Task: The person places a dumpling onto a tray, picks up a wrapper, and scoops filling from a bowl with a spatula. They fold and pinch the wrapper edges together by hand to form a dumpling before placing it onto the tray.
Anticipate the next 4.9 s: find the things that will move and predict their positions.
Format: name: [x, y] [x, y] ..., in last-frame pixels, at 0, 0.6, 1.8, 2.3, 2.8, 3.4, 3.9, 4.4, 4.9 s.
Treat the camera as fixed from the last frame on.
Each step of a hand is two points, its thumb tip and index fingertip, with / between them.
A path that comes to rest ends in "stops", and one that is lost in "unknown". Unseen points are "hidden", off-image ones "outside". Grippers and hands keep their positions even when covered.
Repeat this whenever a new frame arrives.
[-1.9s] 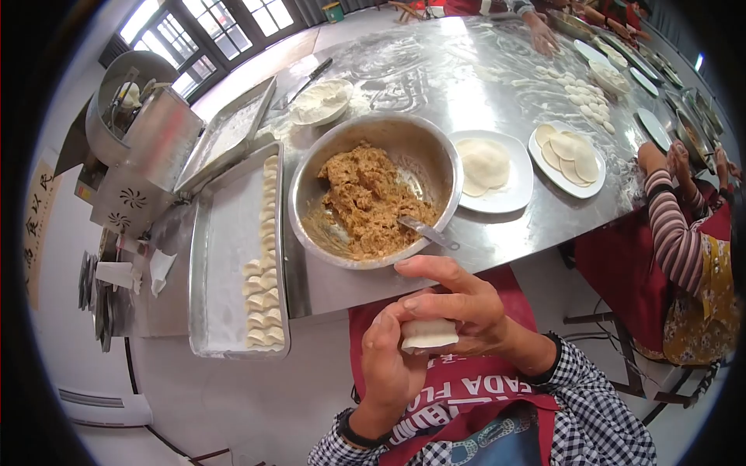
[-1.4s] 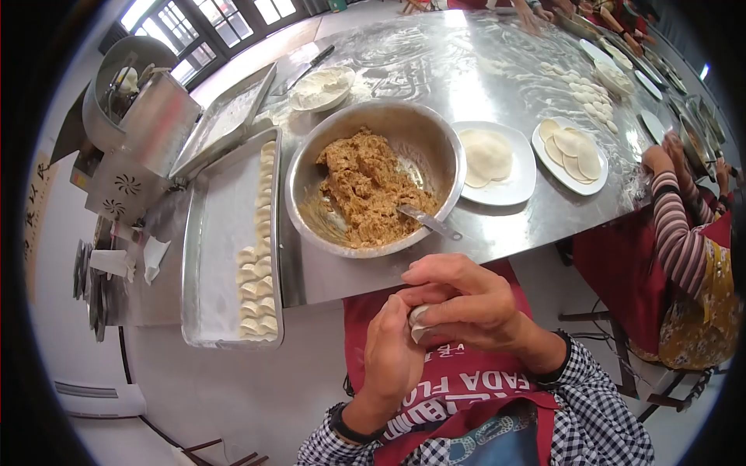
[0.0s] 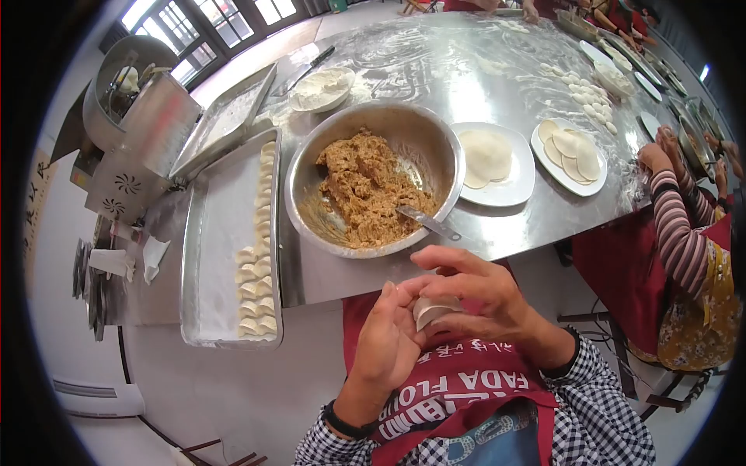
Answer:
folded dumpling: [434, 311] [416, 313] [206, 270] [245, 237] stops
round dumpling wrapper: hidden hidden hidden hidden [485, 153] [485, 153] [478, 155] [470, 156] [490, 145]
left hand: [386, 279]/[437, 276] [368, 280]/[416, 265] [207, 267]/[210, 257] [242, 236]/[245, 230] [242, 237]/[249, 230] [222, 245]/[220, 230] unknown
right hand: [435, 325]/[426, 302] [416, 308]/[411, 286] [407, 305]/[398, 298] [395, 310]/[390, 302] [393, 307]/[388, 298] [486, 300]/[476, 298] unknown

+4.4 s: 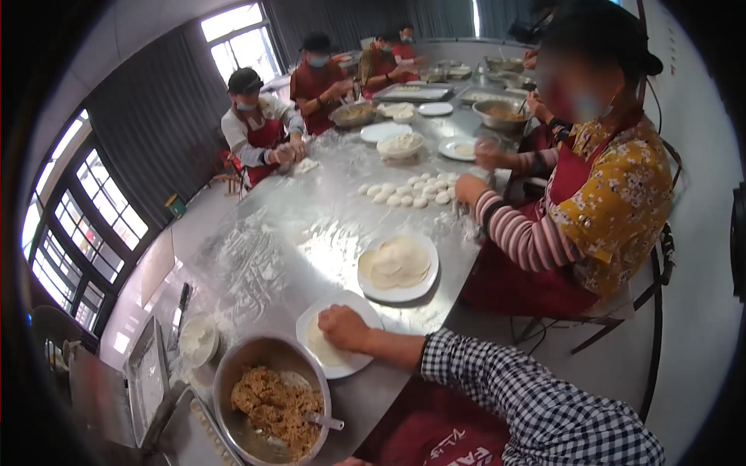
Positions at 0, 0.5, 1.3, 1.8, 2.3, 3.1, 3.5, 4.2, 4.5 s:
round dumpling wrapper: [325, 337] [325, 331] [338, 415] [349, 465] outside outside outside stops
metal filling spatula: [325, 421] [325, 421] [325, 421] [325, 421] [304, 409] [309, 425] [311, 432] [321, 454] [321, 428]
left hand: outside/[352, 463] [353, 464]/[354, 456] [382, 458]/[372, 445] outside/[335, 461] outside outside outside/[299, 465] outside/[299, 464] unknown
right hand: [328, 329]/[327, 328] [339, 334]/[340, 331] [375, 459]/[356, 454] [357, 392]/[339, 381] [297, 415]/[287, 415] [296, 427]/[290, 425] [293, 425]/[292, 426] [330, 455]/[317, 453] [314, 426]/[301, 425]

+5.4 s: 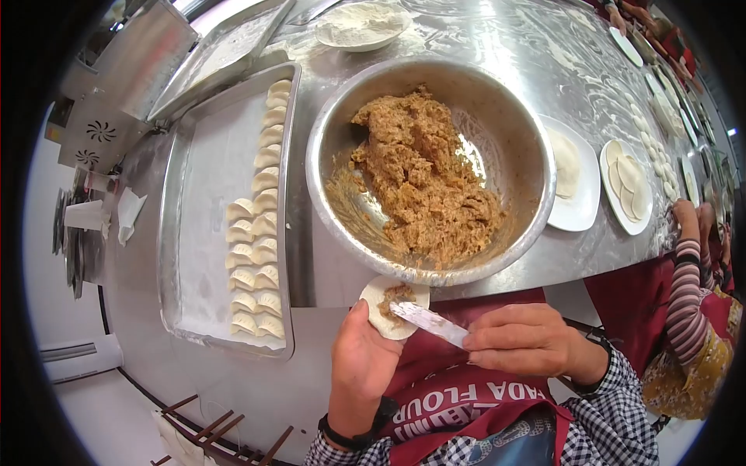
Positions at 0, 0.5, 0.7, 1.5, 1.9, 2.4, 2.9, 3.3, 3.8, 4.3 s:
round dumpling wrapper: [394, 308] [417, 323] [419, 322] [442, 344] [470, 353] [473, 364] [488, 396] [487, 408] [487, 418] [495, 418]
metal filling spatula: [434, 324] [469, 314] [471, 313] [502, 253] stops
left hand: [361, 301]/[390, 277] [378, 308]/[410, 292] [382, 308]/[410, 293] [419, 347]/[435, 309] [442, 350]/[460, 313] [445, 362]/[460, 322] [503, 413]/[492, 354] [487, 408]/[496, 371] [488, 416]/[495, 393] [502, 417]/[506, 397]
right hand: [493, 358]/[482, 348] [513, 309]/[501, 301] [514, 306]/[500, 297] [521, 360]/[521, 350] [508, 359]/[516, 350] [511, 375]/[521, 366] [506, 409]/[521, 398] [518, 410]/[532, 399] [521, 412]/[530, 403] [523, 417]/[538, 406]

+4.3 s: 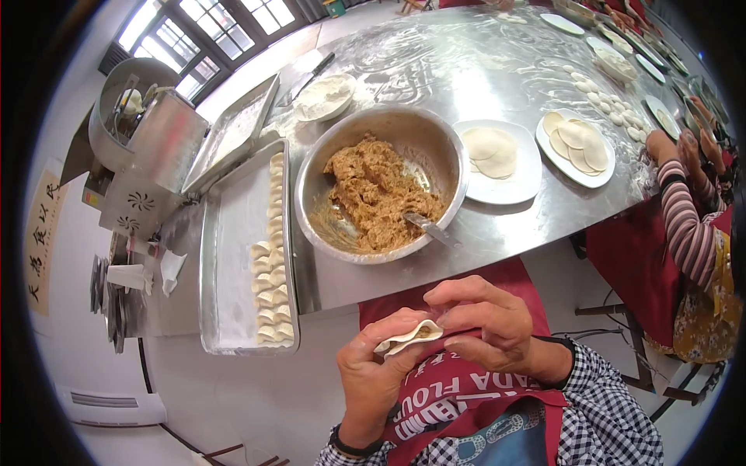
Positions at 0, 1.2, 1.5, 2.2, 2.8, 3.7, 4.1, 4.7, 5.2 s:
round dumpling wrapper: [409, 338] [411, 330] [407, 329] [405, 333] [408, 337] [413, 337] [407, 329] [414, 332] [412, 322]
left hand: [426, 345]/[416, 319] [429, 330]/[413, 306] [426, 332]/[402, 299] [425, 332]/[406, 302] [427, 336]/[409, 299] [429, 338]/[416, 298] [420, 332]/[413, 300] [434, 332]/[420, 295] [428, 327]/[414, 294]
right hand: [444, 343]/[443, 322] [433, 327]/[437, 308] [429, 327]/[431, 305] [424, 330]/[432, 314] [424, 340]/[427, 323] [425, 338]/[422, 320] [420, 331]/[422, 316] [425, 333]/[428, 319] [425, 325]/[428, 313]

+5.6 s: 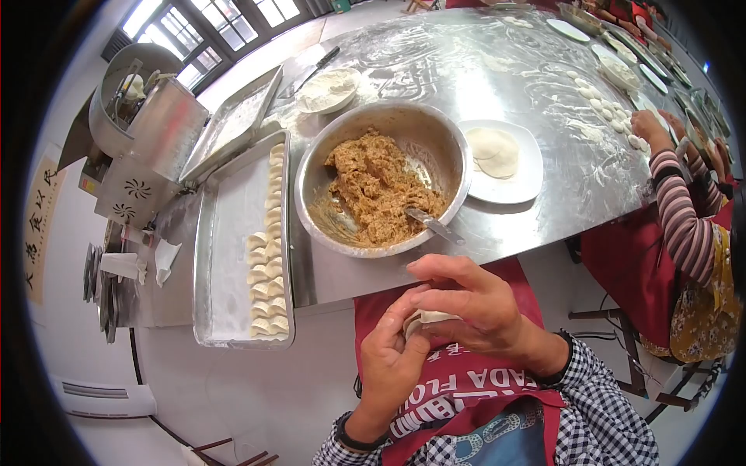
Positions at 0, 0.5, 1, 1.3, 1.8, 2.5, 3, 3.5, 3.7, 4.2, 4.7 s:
round dumpling wrapper: [425, 320] [416, 313] [425, 320] [420, 318] [430, 310] [460, 276] [485, 280] [460, 295] [457, 297] [465, 306] [458, 291]
left hand: [432, 325]/[421, 290] [420, 322]/[412, 286] [425, 324]/[412, 290] [430, 327]/[416, 290] [435, 318]/[423, 284] [455, 282]/[457, 255] [482, 289]/[482, 255] [470, 302]/[464, 265] [465, 302]/[460, 267] [464, 314]/[461, 265] [462, 297]/[457, 265]
right hand: [428, 320]/[429, 304] [422, 318]/[426, 304] [425, 326]/[426, 307] [428, 327]/[432, 314] [446, 322]/[452, 306] [580, 140]/[590, 135] [580, 162]/[583, 154] [469, 307]/[481, 282] [464, 306]/[473, 289] [468, 312]/[476, 287] [464, 301]/[475, 282]

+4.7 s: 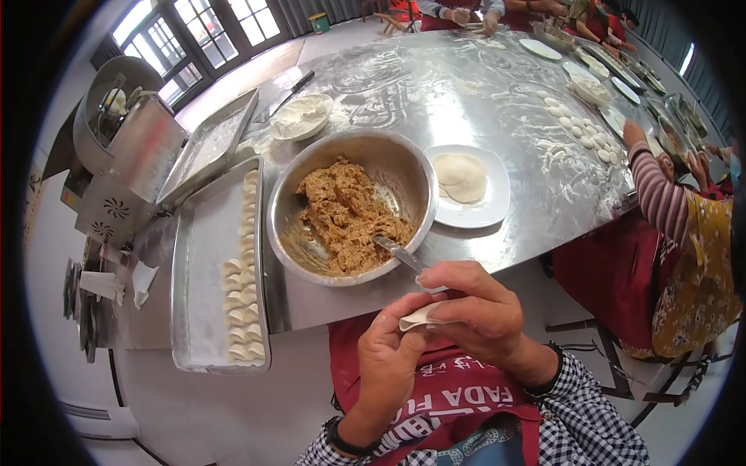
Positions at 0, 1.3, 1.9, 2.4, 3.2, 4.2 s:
round dumpling wrapper: [423, 318] [430, 323] [437, 315] [439, 319] [440, 331] [445, 337]
left hand: [427, 324]/[422, 292] [431, 325]/[420, 287] [429, 320]/[416, 287] [425, 329]/[420, 285] [420, 317]/[438, 299] [398, 314]/[439, 305]

